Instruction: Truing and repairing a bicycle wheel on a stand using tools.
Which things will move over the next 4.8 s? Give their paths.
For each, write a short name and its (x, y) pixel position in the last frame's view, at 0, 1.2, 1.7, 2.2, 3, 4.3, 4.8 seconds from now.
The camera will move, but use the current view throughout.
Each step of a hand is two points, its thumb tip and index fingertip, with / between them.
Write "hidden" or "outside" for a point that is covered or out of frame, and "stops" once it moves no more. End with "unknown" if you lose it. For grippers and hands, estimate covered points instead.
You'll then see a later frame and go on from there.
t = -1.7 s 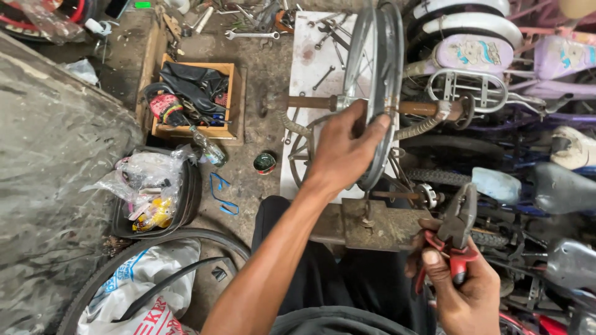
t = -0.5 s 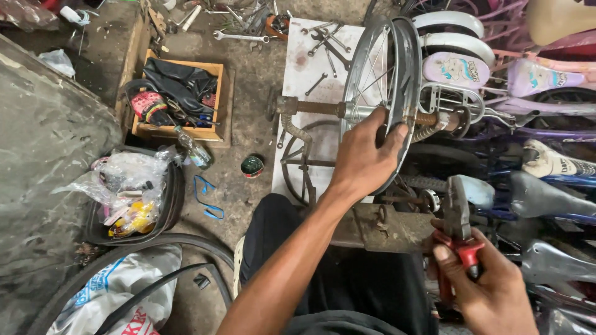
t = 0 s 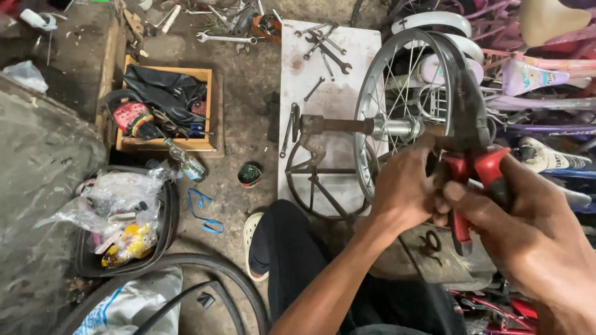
silver spoked bicycle wheel: (410, 121) hidden hidden (422, 181) (410, 120) (390, 118) (390, 118)
red-handled pliers: (470, 154) hidden hidden (341, 171) (338, 71) hidden hidden
large dark open-end wrench: (329, 53) (329, 53) (331, 63) (329, 56) (241, 115) hidden (333, 271)
left hand: (447, 177)/(448, 148) (340, 92)/(343, 88) (349, 97)/(353, 89) (343, 83)/(346, 78) (221, 121)/(206, 122) unknown

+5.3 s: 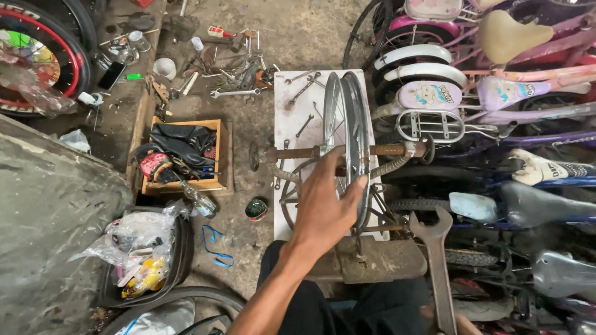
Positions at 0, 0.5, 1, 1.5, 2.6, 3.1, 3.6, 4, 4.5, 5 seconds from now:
silver spoked bicycle wheel: (346, 149) (349, 144) (358, 142) (365, 144) (371, 142) (376, 140) (378, 139) (376, 141) (375, 145) (377, 146)
large dark open-end wrench: (438, 274) (426, 228) (420, 198) (412, 161) (405, 159) (441, 162) (428, 143) (463, 133) (508, 209) (377, 152)
left hand: (361, 181)/(337, 152) (358, 114)/(346, 110) (370, 125)/(352, 118) (357, 120)/(379, 121) (364, 120)/(386, 124) (369, 121)/(392, 127) (368, 120)/(392, 130) (375, 126)/(392, 128) (375, 119)/(385, 112) (374, 119)/(383, 116)
right hand: (436, 323)/(439, 305) (430, 277)/(421, 243) (420, 253)/(425, 214) (416, 230)/(432, 179) (412, 227)/(430, 172) (408, 237)/(427, 184) (427, 225)/(453, 165) (423, 225)/(465, 167) (415, 217)/(467, 175) (383, 217)/(397, 164)

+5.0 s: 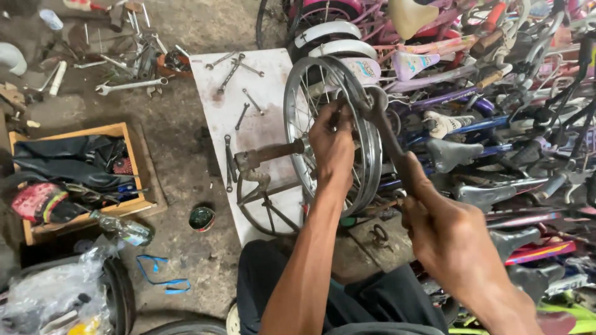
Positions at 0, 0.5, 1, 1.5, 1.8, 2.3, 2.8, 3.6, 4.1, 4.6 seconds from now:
silver spoked bicycle wheel: (332, 137) (333, 132) (332, 142) (334, 137) (333, 138) (331, 142) (328, 140) (324, 135) (335, 137) (294, 138)
large dark open-end wrench: (393, 149) (548, 121) (392, 152) (428, 139) (466, 117) (404, 145) (410, 172) (401, 167) (403, 167) (410, 166)
left hand: (348, 113)/(354, 108) (349, 107)/(355, 102) (348, 111)/(352, 108) (345, 111)/(349, 106) (344, 112)/(347, 107) (338, 117)/(340, 111) (327, 110)/(318, 105) (326, 106)/(327, 119) (341, 167)/(322, 164) (281, 49)/(275, 61)
right hand: (414, 210)/(419, 157) (465, 198)/(508, 145) (418, 207)/(422, 153) (415, 198)/(426, 145) (425, 196)/(434, 141) (420, 201)/(418, 147) (406, 199)/(410, 164) (401, 197)/(403, 162) (402, 201)/(403, 165) (404, 200)/(411, 164)

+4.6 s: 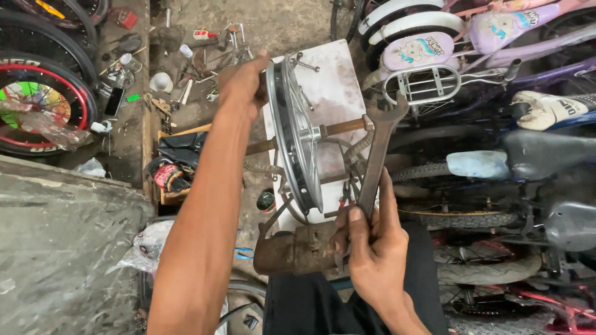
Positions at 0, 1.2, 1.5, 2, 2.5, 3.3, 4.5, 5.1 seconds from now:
large dark open-end wrench: (373, 172) (376, 174) (374, 175) (382, 180) (377, 182) (383, 179) (389, 185) (396, 181)
left hand: (266, 56)/(268, 67) (261, 74)/(263, 85) (258, 56)/(260, 66) (256, 136)/(261, 136) (284, 167)/(278, 167) (277, 140)/(273, 148) (276, 141)/(273, 149) (300, 216)/(295, 204)
right hand: (355, 212)/(382, 169) (355, 213)/(383, 171) (354, 216)/(384, 174) (358, 221)/(390, 179) (356, 219)/(385, 178) (361, 219)/(389, 180) (364, 227)/(396, 189) (370, 224)/(402, 185)

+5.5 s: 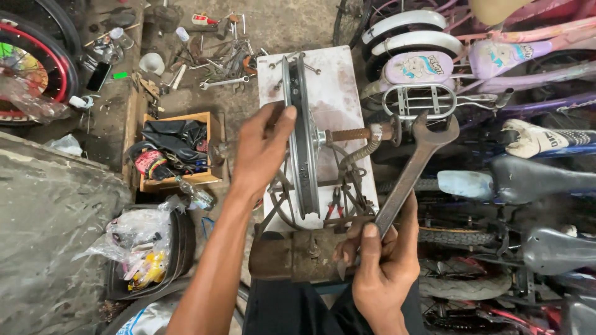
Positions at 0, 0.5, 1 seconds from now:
left hand: (290, 117)/(292, 119) (301, 212)/(304, 197) (304, 133)/(308, 115)

